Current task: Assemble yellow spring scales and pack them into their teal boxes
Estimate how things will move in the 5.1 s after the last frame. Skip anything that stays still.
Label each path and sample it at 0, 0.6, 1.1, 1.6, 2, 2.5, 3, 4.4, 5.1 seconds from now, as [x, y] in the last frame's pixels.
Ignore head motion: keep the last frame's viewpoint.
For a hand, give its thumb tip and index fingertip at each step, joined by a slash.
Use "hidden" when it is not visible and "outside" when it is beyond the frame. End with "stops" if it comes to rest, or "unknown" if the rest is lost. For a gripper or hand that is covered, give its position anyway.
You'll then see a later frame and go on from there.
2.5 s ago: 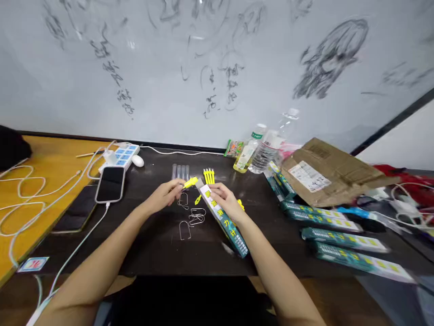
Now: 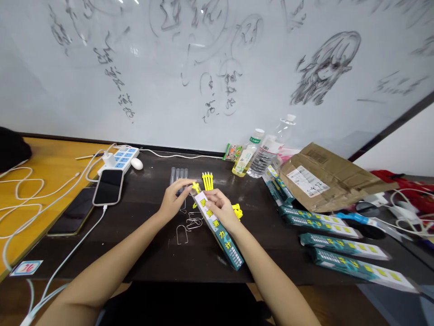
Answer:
assembled yellow spring scale: [197, 188] [194, 192] [191, 195] [193, 197] [194, 201] [197, 198] [198, 201] hidden hidden
left hand: [190, 187]/[195, 183] [190, 183]/[189, 189] [185, 184]/[185, 193] [185, 186]/[186, 193] [186, 186]/[186, 195] [189, 188]/[187, 195] [191, 190]/[190, 196] [197, 202]/[198, 203] [197, 201]/[198, 202]

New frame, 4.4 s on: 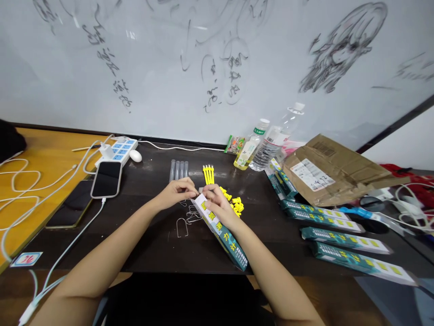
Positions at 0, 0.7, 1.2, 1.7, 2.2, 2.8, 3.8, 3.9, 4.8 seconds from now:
teal and white spring scale box: [221, 232] [219, 231] [220, 232] [219, 216] [225, 206] [224, 208] [222, 206] stops
left hand: [197, 196]/[198, 197] [197, 195]/[198, 196] [197, 195]/[195, 199] [195, 186]/[197, 170] [213, 233]/[217, 196] [212, 217]/[208, 188] [227, 186]/[223, 188] [229, 185]/[226, 171] [230, 189]/[243, 181]
right hand: [205, 203]/[205, 192] [205, 204]/[204, 193] [204, 204]/[205, 192] [221, 186]/[224, 178] [236, 204]/[248, 190] [227, 208]/[238, 189] [226, 205]/[230, 184] [225, 205]/[229, 184] [225, 206]/[234, 190]

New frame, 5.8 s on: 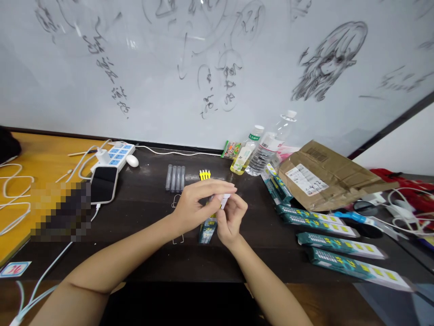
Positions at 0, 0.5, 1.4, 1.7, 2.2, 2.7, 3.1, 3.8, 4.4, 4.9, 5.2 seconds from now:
teal and white spring scale box: [212, 219] [212, 218] [212, 217] [202, 207] [175, 187] [170, 184] [267, 158] [292, 184] [277, 181] [274, 175] [275, 174]
left hand: [223, 196]/[238, 195] [227, 201]/[236, 198] [221, 210]/[237, 202] [201, 176]/[210, 168] [164, 163]/[157, 155] [159, 169]/[142, 155] [187, 200]/[187, 179] [187, 198]/[191, 181] [189, 201]/[195, 185] stops
right hand: [220, 212]/[229, 197] [220, 212]/[229, 198] [219, 215]/[227, 196] [195, 210]/[203, 186] [187, 216]/[188, 196] [192, 210]/[192, 196] [264, 183]/[270, 180] [294, 198]/[296, 201] [279, 190]/[283, 192] [275, 185]/[281, 184] [273, 186]/[280, 184]

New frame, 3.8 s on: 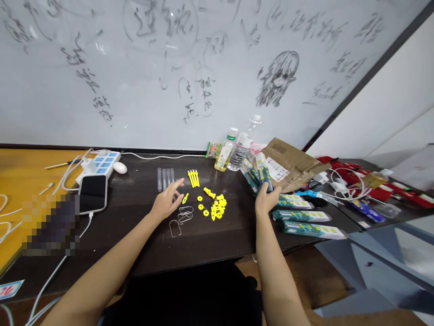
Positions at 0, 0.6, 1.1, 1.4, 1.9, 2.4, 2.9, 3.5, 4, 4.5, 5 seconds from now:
teal and white spring scale box: [263, 173] [253, 172] [250, 168] [251, 167] [248, 167] [245, 172] [239, 171] [237, 174] [238, 172] [237, 172] [243, 178]
left hand: [181, 195]/[183, 180] [183, 197]/[186, 183] [184, 197]/[187, 182] [184, 197]/[187, 183] [184, 197]/[188, 184] [183, 197]/[187, 185] [185, 199]/[190, 186] [184, 198]/[188, 186] [186, 200]/[191, 188] [182, 195]/[187, 189] [172, 190]/[176, 188]
right hand: [266, 184]/[268, 186] [255, 180]/[259, 181] [252, 176]/[256, 175] [250, 177]/[255, 175] [243, 180]/[251, 172] [237, 149]/[249, 145] [231, 148]/[243, 146] [228, 164]/[239, 155] [238, 179]/[241, 173] [233, 176]/[234, 171] [207, 185]/[206, 187]

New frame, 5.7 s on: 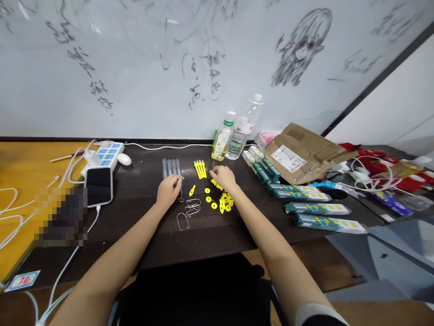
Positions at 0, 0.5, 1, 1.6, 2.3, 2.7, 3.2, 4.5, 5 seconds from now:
yellow plastic rod: [204, 169] [206, 162] [200, 187] [200, 184] [196, 184] [198, 190] [195, 190] stops
yellow plastic ring cap: [208, 199] [208, 199] [208, 199] [208, 199] [208, 199] [208, 199] [207, 199] [197, 189] [195, 190]
left hand: [180, 180]/[183, 180] [183, 183]/[187, 180] [192, 189]/[193, 186] [193, 190]/[194, 188] [186, 184]/[184, 175] [196, 192]/[199, 186] [194, 192]/[195, 190] [194, 191]/[192, 191] [194, 195]/[195, 188]
right hand: [211, 171]/[213, 175] [207, 167]/[208, 168] [203, 188]/[204, 188] [209, 181]/[210, 181] [205, 186]/[210, 185] [200, 192]/[204, 189] [208, 202]/[208, 199] [197, 190]/[200, 187] [196, 193]/[199, 189]

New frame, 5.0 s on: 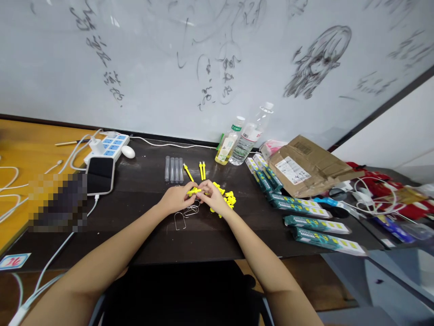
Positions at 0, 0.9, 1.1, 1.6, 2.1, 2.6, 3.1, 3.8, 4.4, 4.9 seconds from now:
yellow plastic rod: [193, 191] [194, 188] [194, 188] [194, 188] [195, 187] [192, 186] [188, 185] stops
metal wire hook: [191, 210] [191, 210] [191, 210] [191, 210] [191, 210] [191, 210] [189, 208] [188, 202] [188, 197] [190, 196]
left hand: [194, 196]/[195, 189] [193, 189]/[193, 190] [193, 190]/[193, 190] [193, 190]/[194, 189] [193, 190]/[193, 189] [192, 188]/[192, 186] [190, 186]/[190, 184] stops
right hand: [197, 194]/[200, 190] [230, 196]/[226, 195] [230, 197]/[227, 196] [228, 187]/[226, 188] [224, 187]/[222, 186] [197, 206]/[194, 201] [193, 212]/[187, 211] [184, 202]/[185, 199] [191, 200]/[189, 198] [195, 198]/[191, 199]

